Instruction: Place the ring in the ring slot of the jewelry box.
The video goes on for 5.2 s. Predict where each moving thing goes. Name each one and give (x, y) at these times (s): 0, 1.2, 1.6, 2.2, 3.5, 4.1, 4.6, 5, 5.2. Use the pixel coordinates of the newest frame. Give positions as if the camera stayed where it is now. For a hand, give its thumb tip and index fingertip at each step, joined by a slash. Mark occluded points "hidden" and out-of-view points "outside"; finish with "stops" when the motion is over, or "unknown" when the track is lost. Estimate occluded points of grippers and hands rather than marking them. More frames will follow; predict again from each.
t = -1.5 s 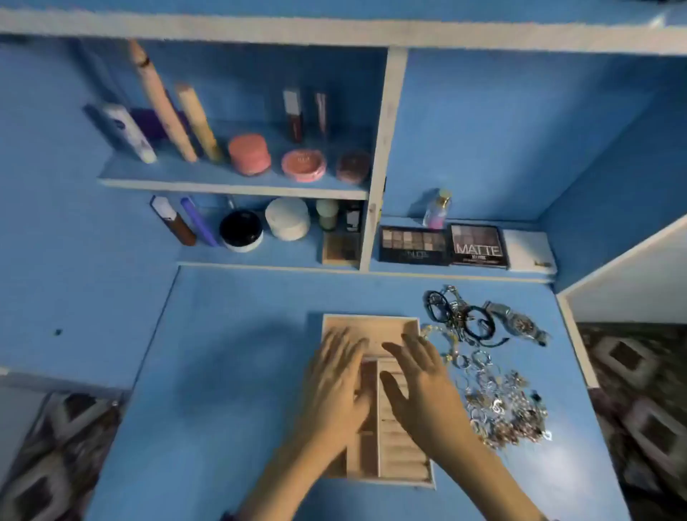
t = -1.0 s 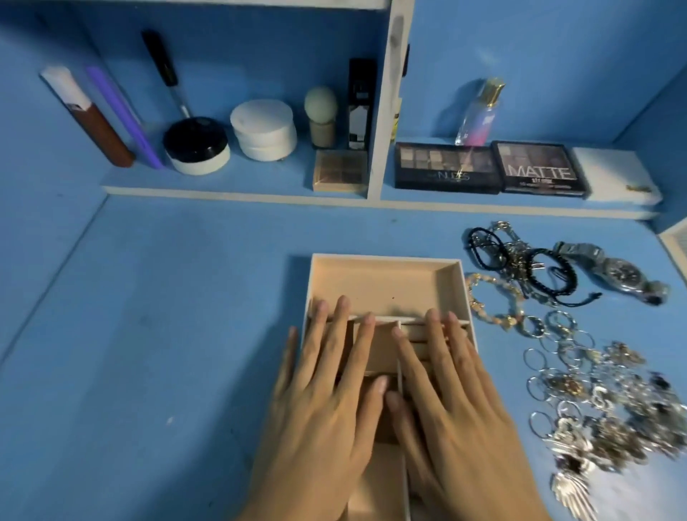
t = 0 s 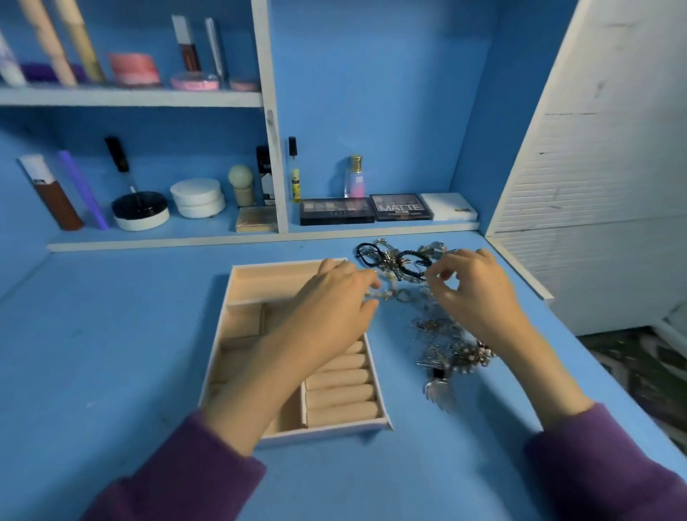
chunky silver ring: hidden (326, 296) (326, 302) (325, 304) (323, 305) (323, 306) (324, 306) (315, 308) (315, 308)
wide patterned silver ring: (405, 295) (340, 295) (334, 302) (332, 303) (330, 304) (332, 304) (336, 304) stops
left hand: (378, 291)/(384, 275) (322, 292)/(323, 294) (319, 294)/(322, 300) (320, 305)/(327, 299) (317, 303)/(325, 300) (318, 303)/(324, 298) (318, 305)/(326, 301) (332, 292)/(342, 286) (377, 305)/(383, 302)
right hand: (433, 274)/(427, 278) (346, 289)/(342, 294) (341, 300)/(335, 302) (339, 301)/(331, 300) (336, 304)/(332, 306) (342, 300)/(330, 304) (354, 298)/(330, 297) (387, 275)/(358, 272) (439, 272)/(414, 269)

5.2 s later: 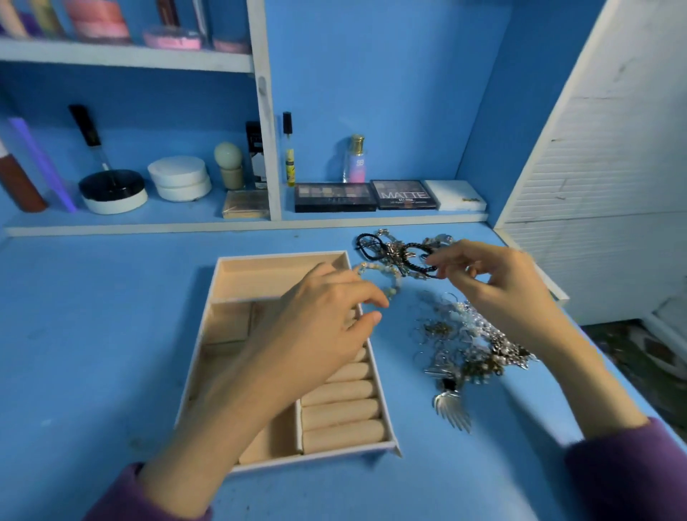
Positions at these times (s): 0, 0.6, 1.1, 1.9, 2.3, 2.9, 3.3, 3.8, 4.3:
small dangling silver earring: hidden hidden (440, 325) (437, 297) (433, 291) (439, 354) hidden hidden hidden
left hand: (383, 308)/(390, 304) (456, 326)/(461, 304) (446, 317)/(446, 317) (437, 290)/(446, 289) (434, 281)/(445, 275) (438, 345)/(457, 352) (445, 344)/(465, 351) (433, 295)/(437, 280) (431, 301)/(434, 290)
right hand: (452, 270)/(424, 266) (479, 276)/(456, 276) (473, 285)/(455, 284) (460, 285)/(459, 289) (461, 276)/(462, 272) (451, 301)/(447, 305) (443, 291)/(443, 288) (454, 275)/(453, 278) (453, 275)/(452, 278)

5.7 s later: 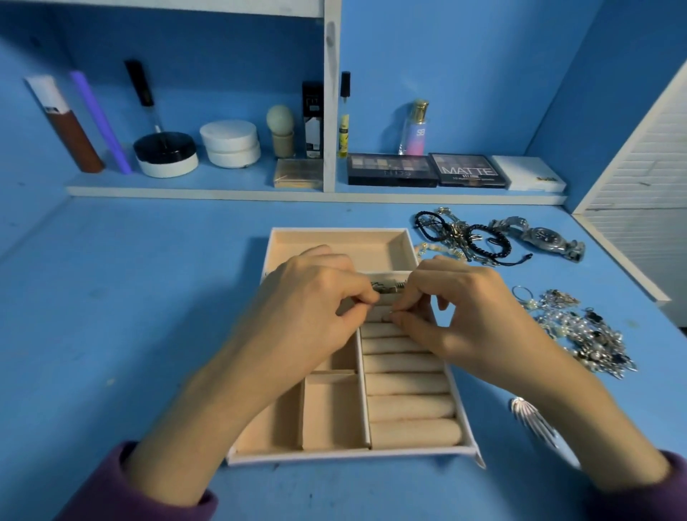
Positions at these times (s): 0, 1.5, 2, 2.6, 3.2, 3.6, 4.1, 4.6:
thin silver band ring: (477, 302) (477, 302) (477, 302) (479, 303) (483, 300) (474, 283) (466, 280) (468, 274)
left hand: (372, 305)/(378, 309) (378, 295)/(396, 292) (487, 289)/(493, 282) (498, 309)/(491, 294) (497, 310)/(496, 294) (482, 299)/(493, 285) (475, 288)/(481, 274) (472, 286)/(485, 275)
right hand: (398, 318)/(399, 323) (429, 295)/(412, 294) (538, 280)/(525, 276) (521, 294)/(526, 292) (521, 281)/(516, 283) (498, 285)/(503, 277) (481, 298)/(500, 294) (488, 298)/(490, 286)

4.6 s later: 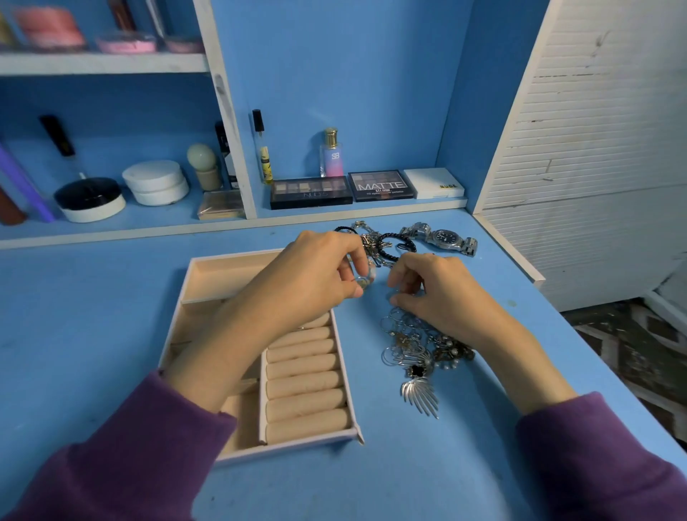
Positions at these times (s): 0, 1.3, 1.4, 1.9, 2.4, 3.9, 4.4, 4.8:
thin silver band ring: (365, 279) (282, 325) (281, 330) (284, 338) hidden hidden hidden hidden
thin silver band ring: (394, 294) (314, 325) (314, 325) (314, 325) (313, 326) hidden hidden hidden
slim silver ring: (387, 323) (387, 323) (387, 323) (387, 323) (387, 323) (387, 323) (387, 323) (372, 293)
left hand: (365, 289)/(370, 278) (290, 323)/(290, 320) (290, 325)/(290, 323) (289, 337)/(296, 337) (288, 338)/(296, 340) (383, 302)/(387, 297) (410, 313)/(409, 307) (379, 294)/(378, 292)
right hand: (391, 298)/(389, 287) (322, 322)/(313, 324) (320, 323)/(312, 325) (318, 324)/(311, 326) (318, 323)/(311, 326) (427, 267)/(414, 269) (425, 273)/(412, 272) (383, 320)/(386, 306)

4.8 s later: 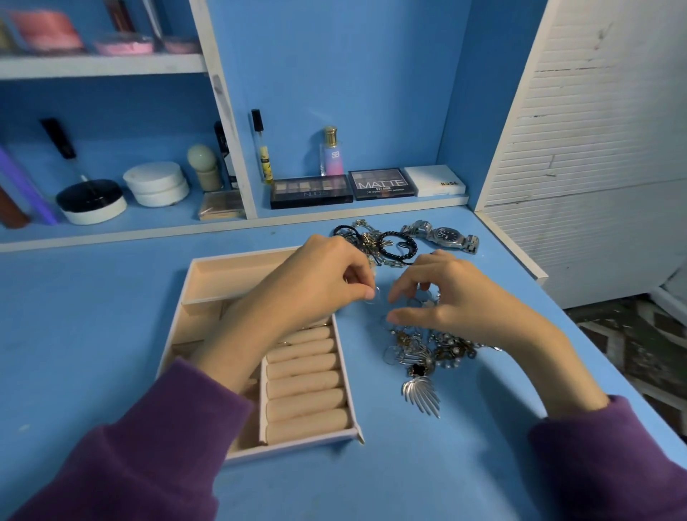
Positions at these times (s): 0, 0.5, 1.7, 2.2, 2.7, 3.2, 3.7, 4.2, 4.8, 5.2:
slim silver ring: (372, 292) (364, 290) (360, 296) (347, 293) (307, 334) (299, 336) stops
slim silver ring: hidden (387, 317) (378, 323) (374, 322) (358, 310) (319, 332) stops
left hand: (379, 293)/(378, 291) (370, 293)/(370, 292) (366, 295)/(366, 295) (353, 298)/(353, 296) (308, 330)/(315, 316) (290, 335)/(299, 342) (298, 335)/(306, 333) (303, 337)/(309, 336) (288, 321)/(307, 312) (348, 311)/(361, 293)
right hand: (384, 319)/(386, 305) (374, 319)/(382, 311) (371, 305)/(376, 300) (364, 326)/(373, 317) (353, 320)/(353, 310) (321, 329)/(326, 328) (328, 332)/(319, 333) (326, 334)/(318, 336) (337, 306)/(324, 307) (417, 268)/(403, 269)

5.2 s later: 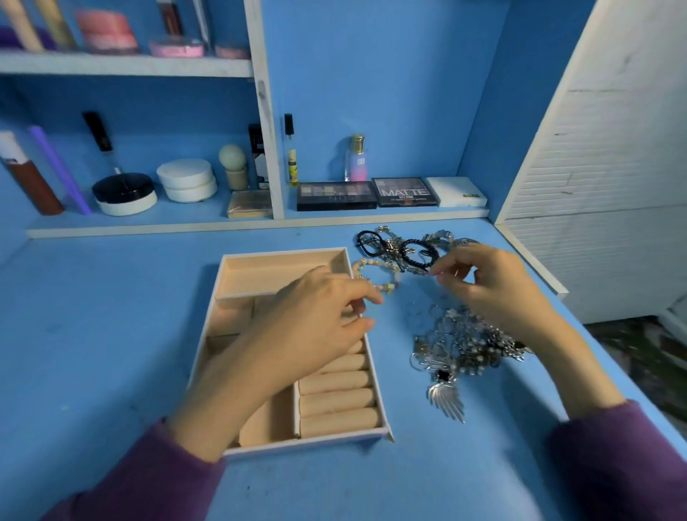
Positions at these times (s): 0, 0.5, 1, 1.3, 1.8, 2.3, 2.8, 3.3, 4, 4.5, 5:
thin silver hoop ring: hidden (412, 321) (412, 321) (412, 321) (398, 287) (400, 301) (340, 319) (317, 344) (314, 350) (314, 354) (309, 353)
thin silver hoop ring: hidden (436, 312) (436, 312) (436, 312) (433, 312) (431, 311) (402, 298) (327, 347) (330, 349) (325, 353) (334, 350)
left hand: (378, 314)/(390, 297) (417, 292)/(425, 287) (410, 297)/(412, 305) (403, 294)/(406, 301) (404, 283)/(409, 286) (402, 285)/(407, 289) (342, 312)/(356, 309) (314, 342)/(317, 348) (312, 350)/(316, 354) (310, 349)/(319, 353) (312, 351)/(311, 351)
right hand: (442, 276)/(429, 276) (456, 288)/(447, 289) (449, 293)/(451, 301) (449, 291)/(455, 299) (421, 314)/(433, 303) (421, 314)/(428, 303) (401, 298)/(396, 291) (329, 350)/(326, 349) (339, 351)/(325, 346) (331, 354)/(322, 353) (338, 351)/(333, 350)

